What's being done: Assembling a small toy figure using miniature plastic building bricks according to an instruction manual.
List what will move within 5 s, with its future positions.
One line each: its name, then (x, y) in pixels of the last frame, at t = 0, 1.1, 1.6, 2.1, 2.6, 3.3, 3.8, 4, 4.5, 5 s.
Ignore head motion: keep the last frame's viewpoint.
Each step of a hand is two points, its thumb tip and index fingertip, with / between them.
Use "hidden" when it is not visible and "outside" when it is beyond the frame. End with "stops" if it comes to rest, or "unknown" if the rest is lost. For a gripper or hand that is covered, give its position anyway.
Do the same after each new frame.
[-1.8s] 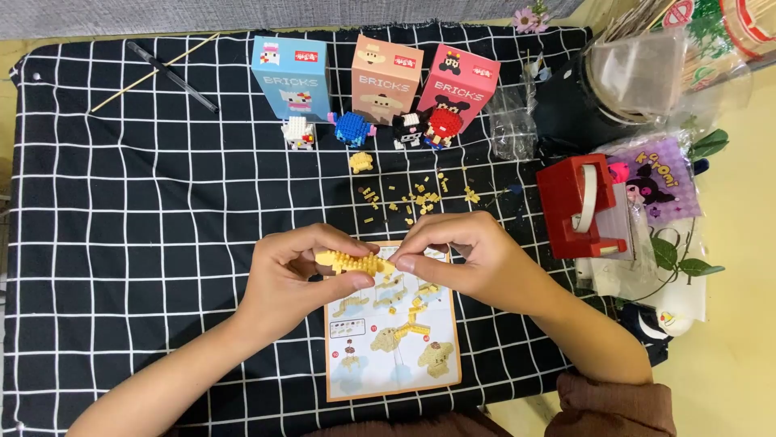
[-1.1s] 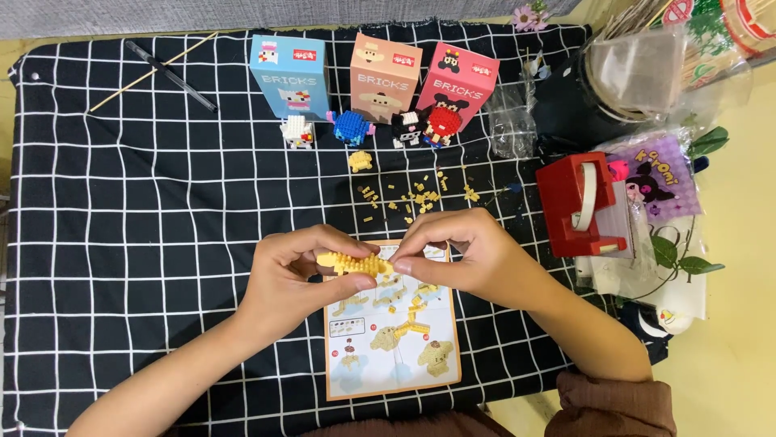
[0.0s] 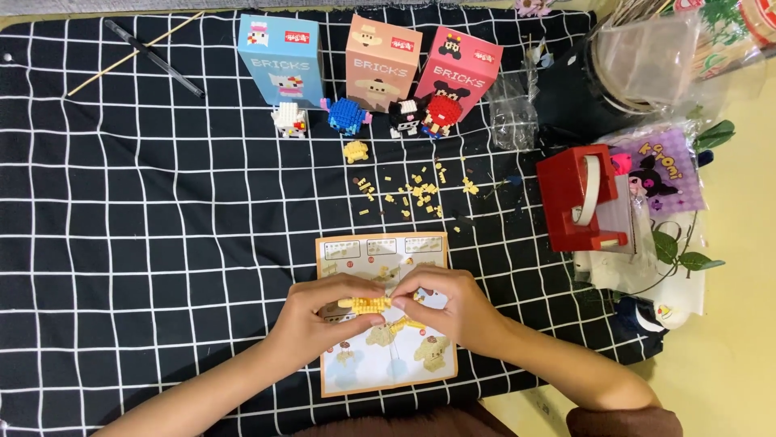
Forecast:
small black brick separator tool: (486, 191) (486, 191) (486, 191) hidden hidden (450, 216) (477, 211) (472, 209) (398, 278) (372, 282)
left hand: (380, 326)/(384, 294) (382, 324)/(381, 295) (383, 334)/(380, 310) (377, 333)/(371, 304) (365, 323)/(361, 297) (369, 308)/(370, 299) (370, 319)/(366, 299) (373, 329)/(369, 299) (354, 328)/(370, 294) (355, 320)/(370, 294)
right hand: (395, 305)/(389, 302) (389, 305)/(385, 297) (390, 311)/(390, 306) (460, 210)/(462, 183) (474, 196)/(466, 181) (458, 227)/(442, 213) (470, 226)/(467, 204) (468, 216)/(458, 194) (411, 288)/(396, 271) (394, 295)/(381, 289)

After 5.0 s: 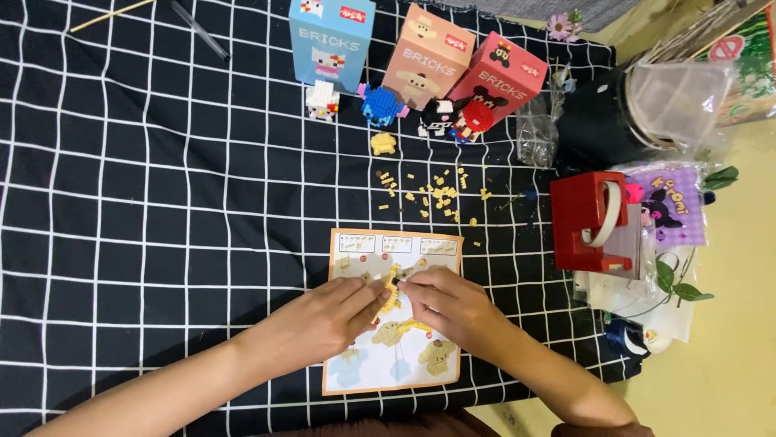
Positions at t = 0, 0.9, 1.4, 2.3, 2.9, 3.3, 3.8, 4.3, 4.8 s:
left hand: (369, 317)/(389, 293) (356, 314)/(387, 290) stops
right hand: (411, 295)/(403, 288) (418, 312)/(397, 287) (411, 308)/(396, 288) (418, 300)/(400, 287) (412, 311)/(397, 288) (407, 296)/(402, 285) (408, 289)/(404, 287) (415, 308)/(398, 287) (427, 303)/(399, 287)

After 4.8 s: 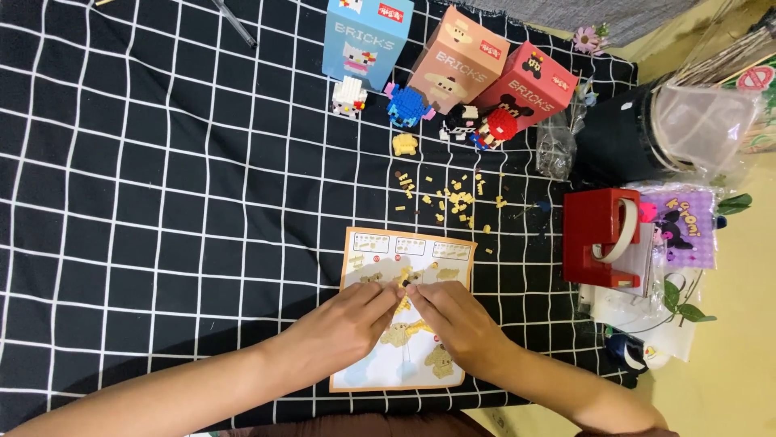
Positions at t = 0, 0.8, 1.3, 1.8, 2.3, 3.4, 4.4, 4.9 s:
partly built yellow brick figure: (401, 293) (401, 291) (402, 291) (402, 291) (403, 291) (401, 289) (401, 306) (395, 329)
small black brick separator tool: (406, 285) (411, 288) (430, 276) (442, 275) (416, 280) (417, 281) (429, 288) (435, 291)
left hand: (363, 315)/(400, 292) (375, 320)/(400, 296) (360, 316)/(402, 293) (363, 316)/(402, 294) (366, 316)/(396, 299) (364, 312)/(395, 297) (388, 314)/(401, 300) (394, 339)/(402, 320)
right hand: (436, 307)/(413, 290) (416, 297)/(417, 298) (440, 284)/(426, 270) (439, 290)/(427, 269) (425, 287)/(418, 280) (432, 294)/(425, 289) (415, 304)/(412, 301) (410, 328)/(407, 328)

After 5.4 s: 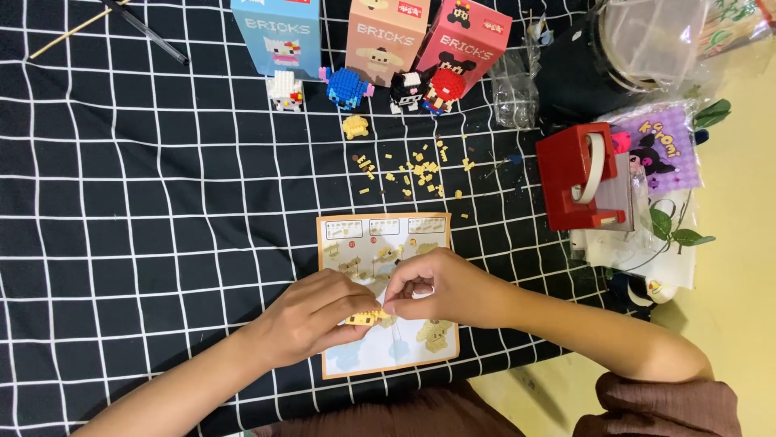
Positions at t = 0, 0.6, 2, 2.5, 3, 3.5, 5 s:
partly built yellow brick figure: (366, 318) (364, 320) (359, 304) (365, 296) (372, 307) (366, 307) (368, 297)
small black brick separator tool: (398, 262) (398, 262) (398, 262) (398, 262) (398, 262) hidden (375, 275)
left hand: (370, 328)/(378, 306) (373, 333)/(374, 308) (358, 310)/(365, 293) (361, 304)/(355, 285) (361, 309)/(374, 296) (361, 308)/(364, 297) (369, 327)/(369, 285)
right hand: (384, 312)/(383, 315) (383, 310)/(380, 315) (412, 264)/(404, 251) (383, 313)/(386, 298) (388, 304)/(384, 300) (383, 300)/(378, 293) (385, 285)/(378, 269)

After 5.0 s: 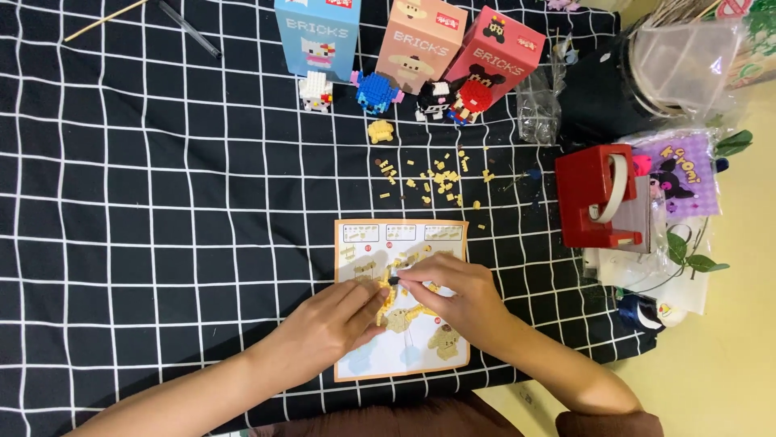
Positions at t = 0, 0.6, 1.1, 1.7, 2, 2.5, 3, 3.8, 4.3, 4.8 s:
right hand: (403, 290)/(399, 274) (407, 294)/(395, 284) (407, 297)/(396, 284) (423, 296)/(391, 282) (449, 301)/(397, 283) (450, 307)/(398, 285) (433, 290)/(395, 285) (430, 288)/(394, 284) (426, 286)/(393, 282) (428, 293)/(395, 285)

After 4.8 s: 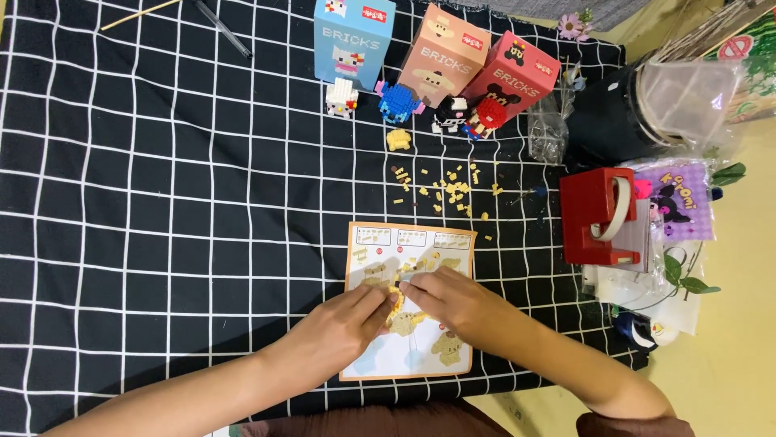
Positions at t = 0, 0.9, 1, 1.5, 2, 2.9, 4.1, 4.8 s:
partly built yellow brick figure: (395, 300) (396, 300) (395, 302) (395, 300) (396, 299) (401, 304) (385, 290) (381, 291)
small black brick separator tool: (399, 283) (405, 285) (410, 281) (422, 278) (416, 295) (425, 278) hidden hidden
left hand: (384, 326)/(393, 293) (385, 325)/(395, 293) (385, 326)/(396, 294) (388, 329)/(397, 294) (403, 318)/(402, 291) (392, 295)/(405, 276) (353, 303)/(400, 286) (378, 291)/(403, 291)
right hand: (436, 299)/(405, 288) (418, 293)/(407, 281) (427, 293)/(414, 283) (447, 296)/(427, 277) (437, 305)/(420, 294) (440, 287)/(428, 273) (412, 288)/(406, 287) (409, 301)/(407, 300)

